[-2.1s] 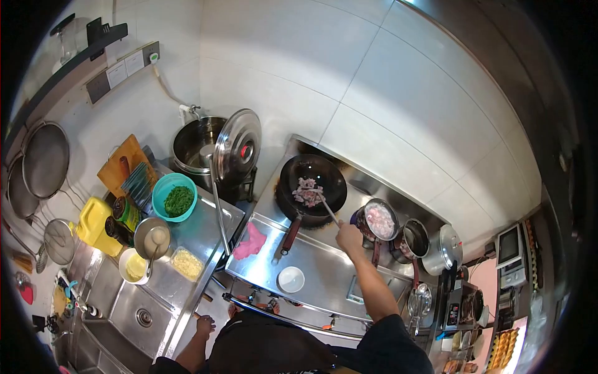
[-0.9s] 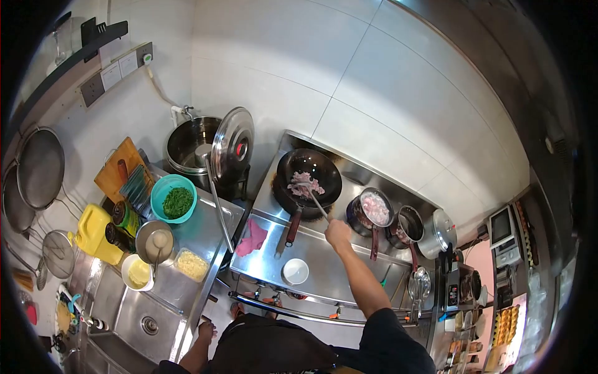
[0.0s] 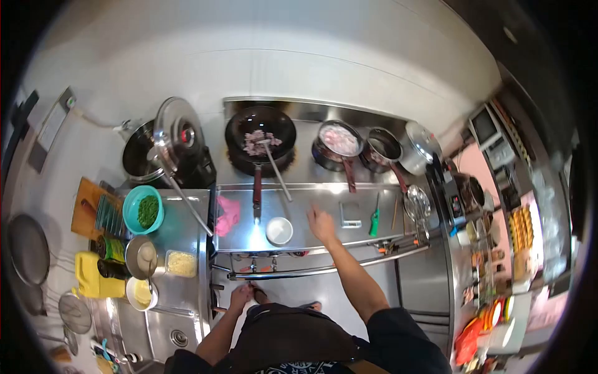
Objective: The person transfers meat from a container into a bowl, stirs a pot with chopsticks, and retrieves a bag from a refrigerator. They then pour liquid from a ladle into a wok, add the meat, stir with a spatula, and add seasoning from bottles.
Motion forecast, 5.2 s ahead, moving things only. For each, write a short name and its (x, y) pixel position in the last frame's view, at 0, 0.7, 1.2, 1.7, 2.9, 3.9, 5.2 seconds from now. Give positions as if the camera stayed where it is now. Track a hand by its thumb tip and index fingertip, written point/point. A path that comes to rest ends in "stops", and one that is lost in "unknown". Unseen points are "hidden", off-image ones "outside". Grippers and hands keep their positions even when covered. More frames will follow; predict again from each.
steel refrigerator door: hidden (422, 281) (422, 281) hidden (417, 280) (399, 288) (399, 288)
left hand: (248, 285)/(250, 285) (354, 268)/(353, 268) (425, 317)/(423, 315) (447, 322)/(445, 312) (414, 316)/(408, 309) (430, 301)/(429, 298) (431, 292)/(431, 291)
right hand: (311, 219)/(315, 211) outside outside outside (462, 310)/(465, 304) stops

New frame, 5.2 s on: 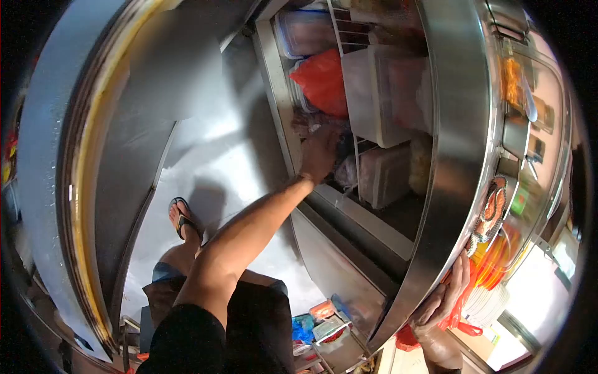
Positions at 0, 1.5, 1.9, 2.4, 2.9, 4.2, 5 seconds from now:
steel refrigerator door: (107, 159) (107, 159) (105, 146) (147, 168) (190, 183) hidden hidden
right hand: (447, 288)/(462, 257) (445, 310)/(477, 291) unknown

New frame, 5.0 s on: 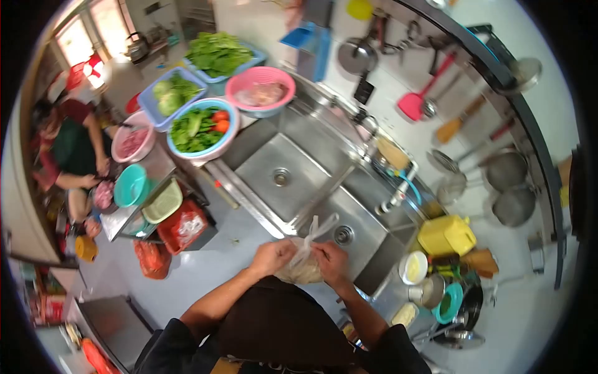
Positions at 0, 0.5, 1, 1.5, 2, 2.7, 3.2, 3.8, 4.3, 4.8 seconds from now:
clear plastic bag of noodles: (302, 262) (314, 261) (312, 287) (373, 297) (367, 296) (374, 299) (382, 303) (387, 309) stops
left hand: (289, 254)/(293, 249) (317, 246)/(318, 239) (336, 274)/(328, 266) (402, 286)/(401, 286) (380, 297)/(390, 299) (402, 294)/(414, 293) (412, 315)/(426, 310) (408, 343)/(419, 340) (390, 359)/(400, 355) (327, 342)/(337, 339)
right hand: (316, 252)/(316, 248) (338, 253)/(337, 252) (329, 301)/(333, 297) (389, 338)/(391, 336) outside outside outside outside outside outside

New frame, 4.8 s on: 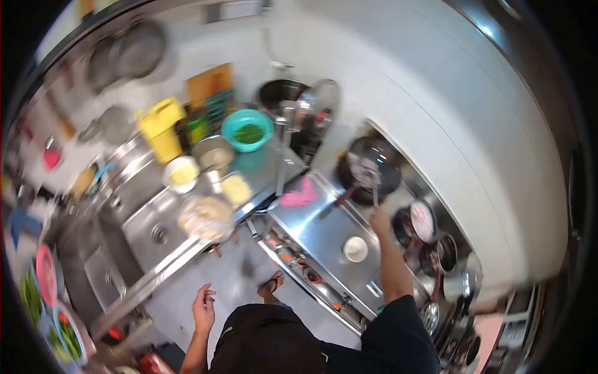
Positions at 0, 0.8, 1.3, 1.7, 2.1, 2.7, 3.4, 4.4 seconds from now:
long metal spatula: (376, 194) hidden hidden hidden hidden (375, 195) (379, 174) (412, 186)
left hand: (208, 299)/(208, 288) outside outside outside outside (205, 337)/(200, 331) (217, 284)/(216, 278) (220, 287)/(220, 282)
right hand: (374, 215)/(376, 217) (176, 309)/(166, 302) (200, 343)/(199, 338) (209, 345)/(210, 341) (251, 315)/(251, 308) (373, 217)/(377, 211) (384, 192)/(383, 189) (427, 191)/(424, 194)

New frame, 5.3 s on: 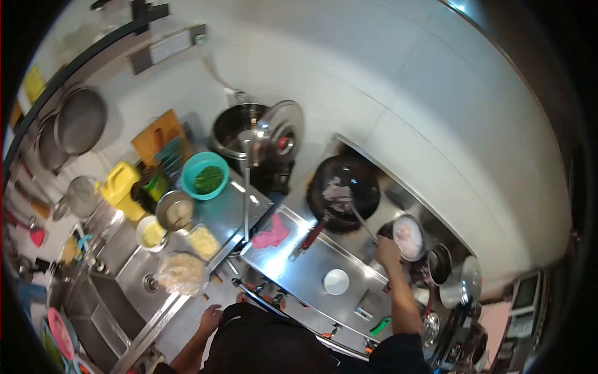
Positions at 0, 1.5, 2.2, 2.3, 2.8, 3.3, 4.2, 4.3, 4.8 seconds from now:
long metal spatula: (362, 222) hidden (352, 213) (359, 221) (371, 226) (386, 231) (357, 221) (346, 208) (381, 221)
brown sauce squeeze bottle: hidden hidden (50, 69) (110, 75) (305, 193) (304, 189) (234, 192) (193, 186) hidden

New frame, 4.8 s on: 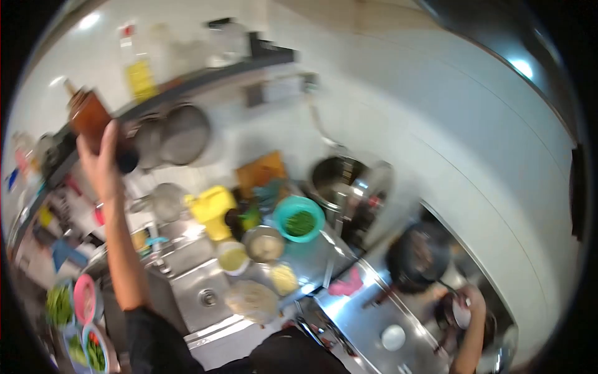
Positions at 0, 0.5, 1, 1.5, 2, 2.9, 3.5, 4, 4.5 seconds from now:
long metal spatula: (448, 287) (430, 262) (424, 270) (439, 287) (433, 255) (420, 275) (425, 281) (432, 277) (425, 286)
brown sauce squeeze bottle: (97, 127) (179, 214) (209, 236) (221, 235) stops
long steel ladle: (335, 238) (335, 238) (335, 238) (335, 238) (335, 238) (333, 236) (328, 199) (331, 189) (390, 257)
left hand: (110, 128)/(99, 118) (192, 217)/(175, 206) (221, 238)/(208, 229) (231, 240)/(217, 229) (241, 261)/(235, 251) (331, 262)/(326, 257) (333, 205)/(333, 207) (315, 223)/(323, 224) (369, 287)/(372, 287)
right hand: (459, 291)/(458, 296) (436, 280)/(435, 276) (434, 293)/(433, 291) (453, 291)/(450, 296) (434, 274)/(434, 271) (425, 303)/(426, 297) (422, 319)/(427, 309) (427, 297)/(425, 299) (421, 298)/(420, 301)

